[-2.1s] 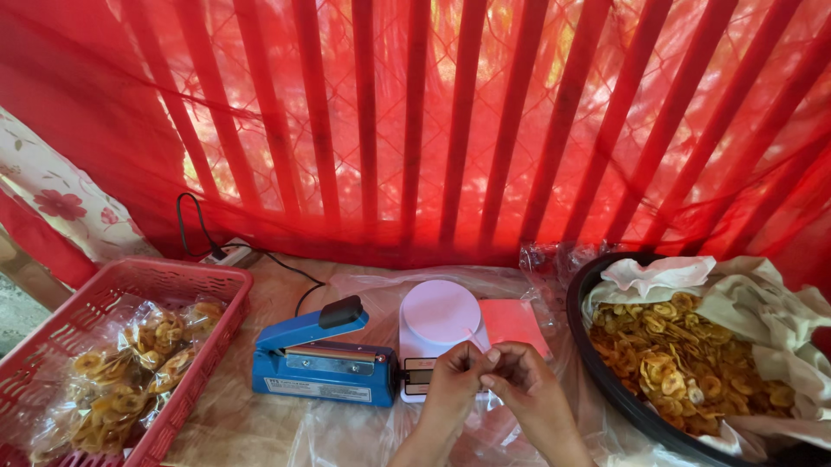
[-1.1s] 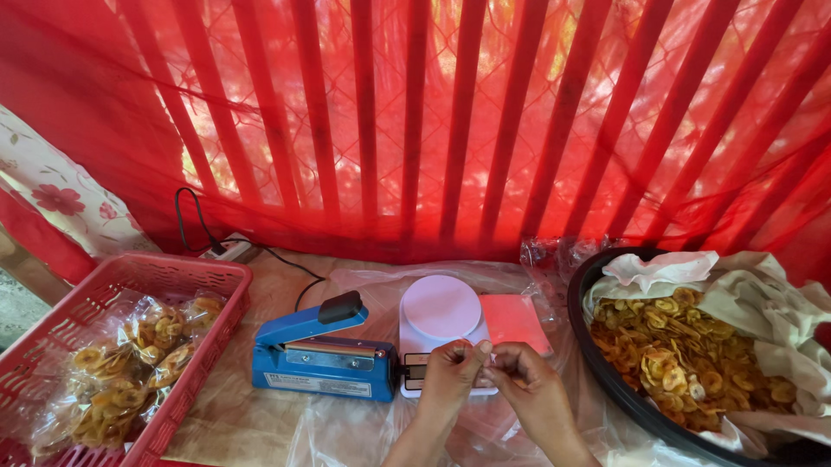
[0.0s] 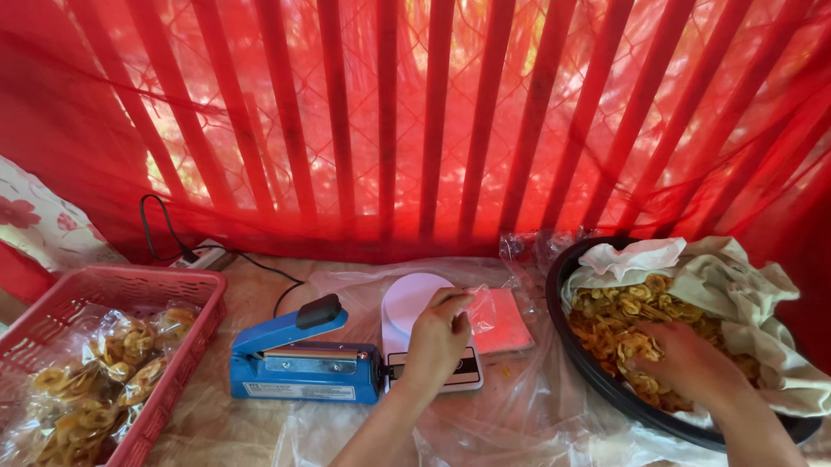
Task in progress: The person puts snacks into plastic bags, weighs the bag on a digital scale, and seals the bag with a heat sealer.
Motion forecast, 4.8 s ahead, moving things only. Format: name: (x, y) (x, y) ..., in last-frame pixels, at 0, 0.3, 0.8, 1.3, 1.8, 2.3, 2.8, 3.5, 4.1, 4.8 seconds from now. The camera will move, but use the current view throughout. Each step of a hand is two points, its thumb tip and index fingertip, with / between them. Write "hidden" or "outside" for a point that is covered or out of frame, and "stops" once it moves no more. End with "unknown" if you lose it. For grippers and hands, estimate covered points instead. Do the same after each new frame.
small clear plastic bag: (478, 311) (477, 313) (487, 316) (491, 318) (484, 315) (480, 323) (469, 318) (457, 317) (472, 329) (476, 335)
handful of banana chips: hidden (636, 358) (614, 308) (502, 301) (489, 302) (481, 336) (471, 332) (459, 332) (472, 346) hidden
handful of banana chips: hidden hidden hidden hidden hidden hidden hidden (655, 361) (597, 305) (478, 290)
left hand: (463, 317)/(470, 298) (463, 317)/(469, 297) (477, 325)/(483, 297) (487, 324)/(489, 293) (483, 313)/(478, 280) (483, 317)/(479, 282) (467, 320)/(469, 286) (458, 315)/(460, 280) (471, 329)/(473, 296) (477, 328)/(478, 293)
right hand: (629, 362)/(635, 326) (635, 368)/(624, 340) (633, 312)/(620, 298) (500, 312)/(494, 294) (499, 296)/(496, 282) (490, 295)/(485, 268) (549, 286)/(543, 278) (654, 365)/(659, 347) (604, 308)/(602, 294) (482, 295)/(477, 286)

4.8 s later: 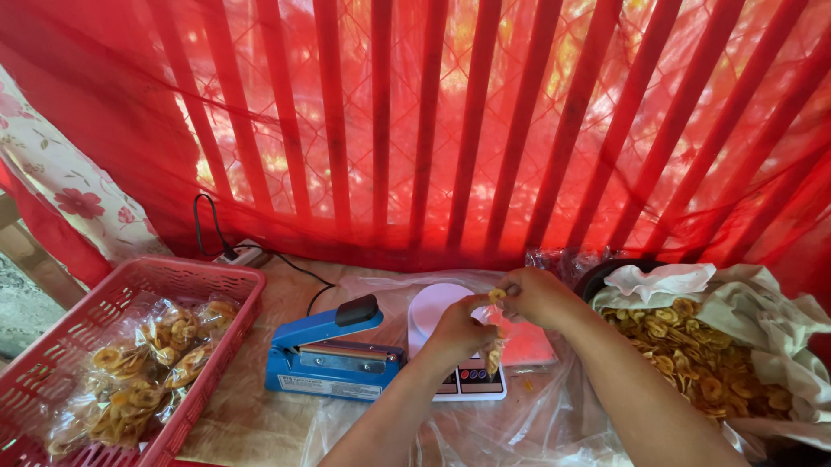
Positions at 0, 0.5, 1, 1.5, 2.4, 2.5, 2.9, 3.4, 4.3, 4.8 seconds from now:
small clear plastic bag: (493, 341) (473, 327) (472, 331) (474, 332) (487, 339) (492, 325) (472, 344) (465, 306) (461, 313) (464, 316)
handful of banana chips: hidden hidden (651, 373) (669, 347) (491, 332) hidden hidden hidden hidden hidden
left hand: (495, 334)/(497, 301) (472, 320)/(472, 289) (472, 327)/(474, 296) (475, 330)/(476, 299) (478, 328)/(496, 303) (466, 320)/(484, 314) (470, 307)/(470, 308) (447, 310)/(450, 303) (439, 303)/(408, 289) (445, 322)/(418, 292)
right hand: (501, 303)/(496, 294) (608, 308)/(616, 309) (653, 384)/(660, 372) (673, 349)/(666, 343) (516, 321)/(500, 313) (521, 321)/(519, 320) (510, 343)/(511, 339) (478, 322)/(476, 318) (512, 376)/(511, 352) (515, 381)/(513, 357)

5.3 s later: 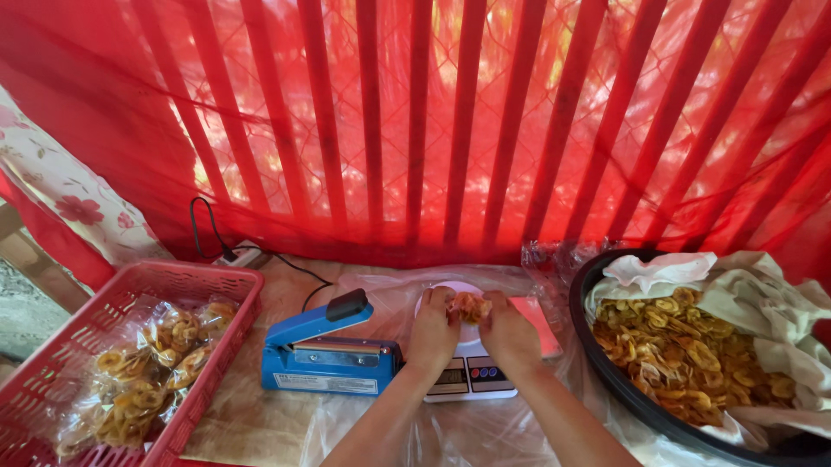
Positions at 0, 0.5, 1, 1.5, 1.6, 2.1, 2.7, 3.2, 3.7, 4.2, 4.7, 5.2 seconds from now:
small clear plastic bag: (469, 309) (463, 308) (470, 314) (467, 311) (475, 311) (468, 310) (464, 310) (489, 302) (471, 310) (467, 312) (473, 313) (475, 317)
few banana chips: hidden hidden (649, 357) (630, 326) (613, 318) (481, 343) (464, 309) hidden hidden hidden hidden hidden
few banana chips: hidden hidden hidden hidden hidden hidden hidden hidden (646, 358) (607, 313) (486, 287) (486, 294)
left hand: (455, 309)/(453, 289) (460, 336)/(469, 320) (459, 310)/(467, 296) (468, 317)/(468, 307) (482, 320)/(482, 312) (454, 338)/(461, 320) (454, 315)/(461, 296) (469, 295)/(474, 275) (463, 297)/(468, 286) (462, 302)/(467, 292) (468, 298)/(469, 280) (486, 300)/(477, 287)
right hand: (480, 319)/(487, 292) (624, 356)/(629, 330) (662, 356)/(661, 350) (637, 325)/(644, 321) (620, 318)/(627, 312) (488, 340)/(486, 329) (475, 314)/(471, 297) (507, 290)/(507, 281) (646, 371)/(645, 350) (619, 313)/(607, 304) (490, 287)/(477, 275) (485, 289)/(477, 285)

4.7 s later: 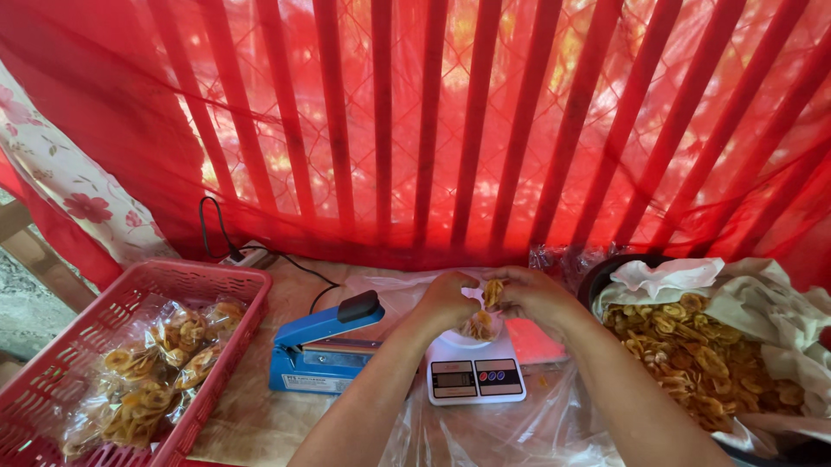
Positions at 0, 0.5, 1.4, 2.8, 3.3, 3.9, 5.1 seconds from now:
small clear plastic bag: (479, 319) (481, 323) (483, 317) (465, 327) (459, 324) (463, 325) (488, 350)
few banana chips: (493, 293) (493, 300) (490, 314) hidden hidden hidden hidden
left hand: (475, 304)/(476, 286) (493, 306)/(484, 293) (480, 303)/(481, 279) (446, 363)/(470, 348) (443, 369)/(456, 344) (442, 368)/(466, 339) (466, 342)/(459, 332)
right hand: (498, 293)/(485, 281) (492, 295)/(483, 291) (505, 306)/(486, 301) (506, 374)/(488, 351) (474, 359)/(471, 344) (652, 327)/(657, 317) (510, 341)/(518, 334)

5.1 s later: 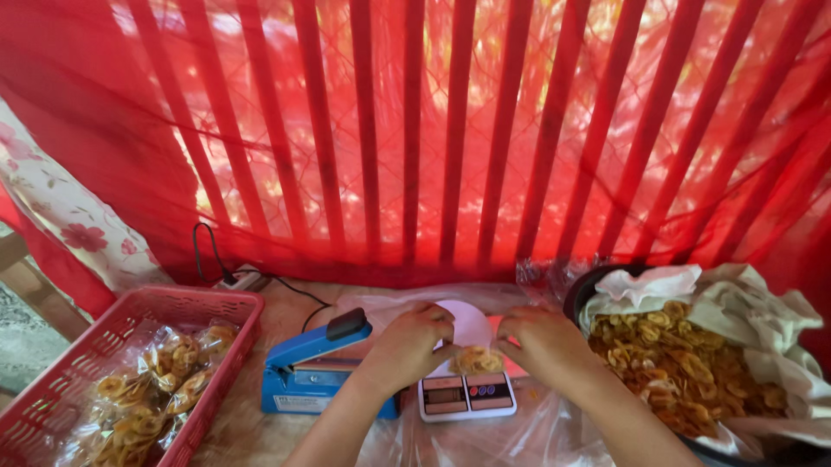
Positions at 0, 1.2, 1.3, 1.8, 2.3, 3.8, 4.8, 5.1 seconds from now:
small clear plastic bag: (476, 355) (473, 360) (470, 363) (456, 340) (337, 365) (338, 366) (341, 355) (341, 353)
left hand: (454, 349)/(447, 339) (451, 336)/(467, 339) (443, 337)/(464, 344) (374, 365)/(393, 354) (308, 409)/(319, 389) (326, 393)/(323, 381) (326, 391)/(322, 378) (322, 385)/(315, 372)
right hand: (497, 345)/(505, 338) (499, 332)/(486, 333) (497, 336)/(483, 340) (463, 309)/(453, 308) (353, 379)/(334, 367) (354, 348)/(338, 320) (376, 364)/(364, 348) (376, 363)/(362, 348)

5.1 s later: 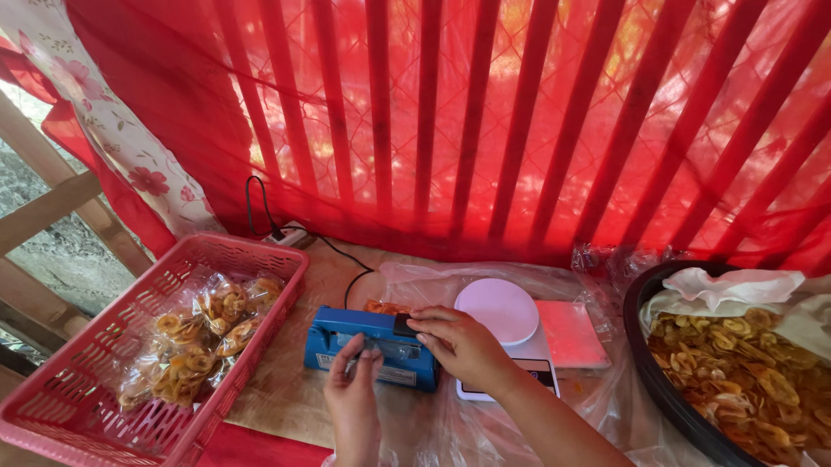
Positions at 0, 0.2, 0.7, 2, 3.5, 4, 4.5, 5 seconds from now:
left hand: (367, 353)/(361, 339) (352, 351)/(352, 340) (371, 355)/(364, 342) (391, 353)/(378, 344) (372, 350)/(381, 357) (381, 346)/(389, 355) (383, 351)/(388, 363) (391, 339)/(399, 352)
right hand: (422, 338)/(409, 323) (426, 339)/(410, 326) (427, 339)/(411, 326) (411, 322)/(395, 305) (423, 342)/(409, 325) (426, 344)/(409, 326) (425, 345)/(408, 328) (419, 328)/(421, 273)

